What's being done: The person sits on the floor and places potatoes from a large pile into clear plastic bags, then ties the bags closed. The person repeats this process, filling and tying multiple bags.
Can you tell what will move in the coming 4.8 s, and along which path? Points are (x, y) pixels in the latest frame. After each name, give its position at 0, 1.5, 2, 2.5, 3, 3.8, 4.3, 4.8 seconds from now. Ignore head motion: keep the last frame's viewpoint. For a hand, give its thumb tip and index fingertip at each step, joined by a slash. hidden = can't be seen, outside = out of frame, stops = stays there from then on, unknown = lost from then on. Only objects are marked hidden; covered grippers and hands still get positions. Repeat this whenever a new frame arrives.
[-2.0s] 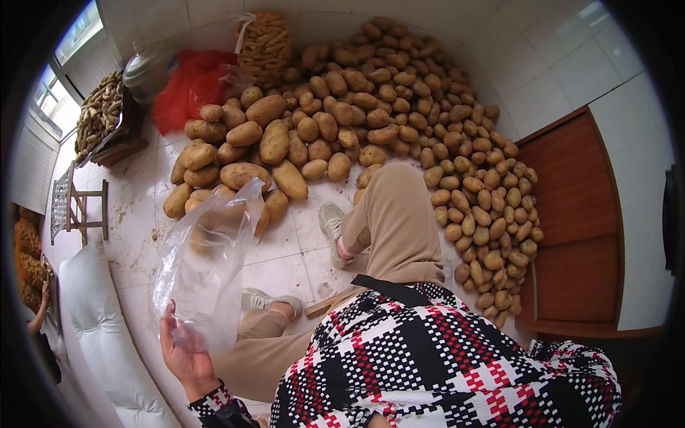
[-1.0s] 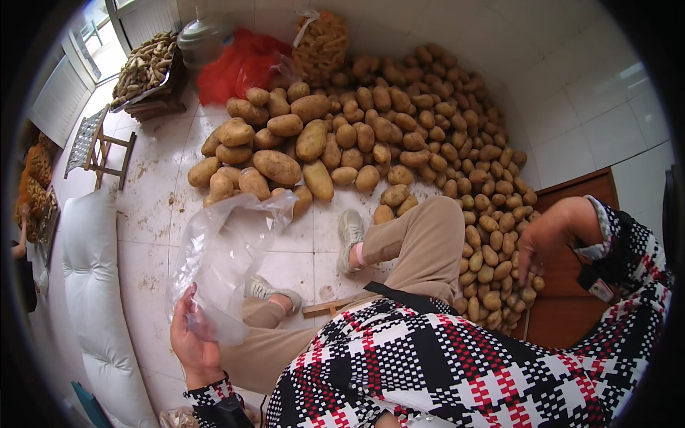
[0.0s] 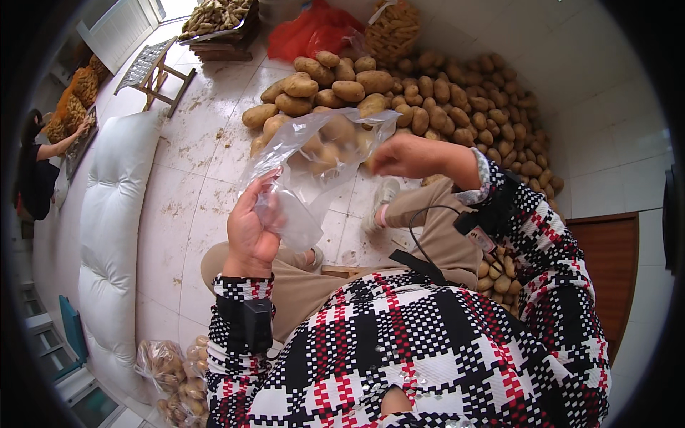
clear plastic bag: (310, 171) (311, 210) (326, 223) (326, 225) (332, 227) (316, 213) (293, 204) (295, 212)
left hand: (257, 184)/(271, 174) (264, 195)/(276, 187) (276, 231)/(273, 211) (267, 235)/(270, 227) (300, 233)/(297, 232) (284, 223)/(294, 222) (240, 220)/(248, 215) (259, 234)/(268, 231)
right hand: (385, 179)/(377, 176) (316, 159)/(316, 147) (336, 147)/(337, 153) (334, 148)/(337, 155) (332, 154)/(336, 158) (322, 211)/(315, 206) (331, 242)/(323, 237) (359, 143)/(361, 139)

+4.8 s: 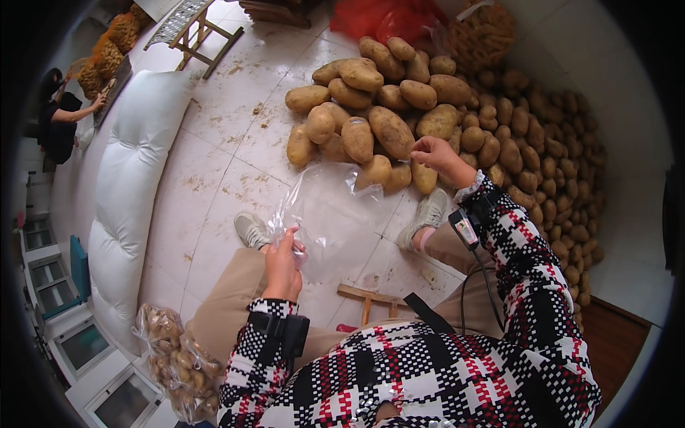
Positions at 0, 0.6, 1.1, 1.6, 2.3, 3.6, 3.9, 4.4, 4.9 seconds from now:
clear plastic bag: (330, 214) (323, 219) (320, 221) (322, 218) (311, 213) (338, 234) (338, 229) (334, 235) (332, 225)
large oval potato: (392, 132) (393, 122) (402, 124) (412, 144) (340, 220) (348, 218) (346, 220) (344, 213) (335, 200)
left hand: (288, 230)/(297, 227) (307, 235)/(318, 232) (310, 235)/(320, 235) (304, 232)/(313, 230) (304, 228)/(311, 217) (312, 241)/(319, 230) (311, 236)/(319, 226) (302, 228)/(307, 217) (292, 226)/(300, 217)
right hand: (409, 153)/(411, 148) (399, 140)/(405, 109) (408, 139)/(415, 115) (435, 134)/(419, 139) (362, 188)/(338, 203) (351, 241)/(357, 208) (348, 242)/(352, 210) (359, 221)/(359, 222) (344, 148)/(371, 119)

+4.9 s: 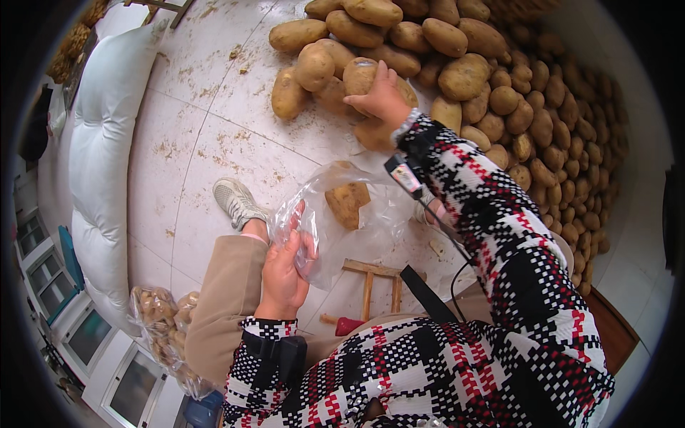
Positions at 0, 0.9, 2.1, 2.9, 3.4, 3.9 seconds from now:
clear plastic bag: (342, 219) (349, 226) (341, 221) (355, 224) (342, 218) (353, 231)
large oval potato: (347, 197) (346, 212) (345, 203) (356, 209) (355, 202) (355, 216)
large oblong brown potato: (362, 79) (404, 122) (307, 208) (324, 222) (325, 219) (320, 229)
plump tan potato: (374, 134) (374, 134) (374, 134) (374, 134) (382, 138) (401, 146)
left hand: (293, 229)/(301, 207) (301, 228)/(305, 210) (272, 239)/(280, 223) (285, 235)/(296, 220) (288, 236)/(302, 221) (289, 231)/(300, 215)
right hand: (350, 100)/(384, 64) (445, 123)/(403, 105) (301, 227)/(310, 191) (392, 118)/(405, 115) (378, 141)/(398, 120) (405, 142)/(413, 125)

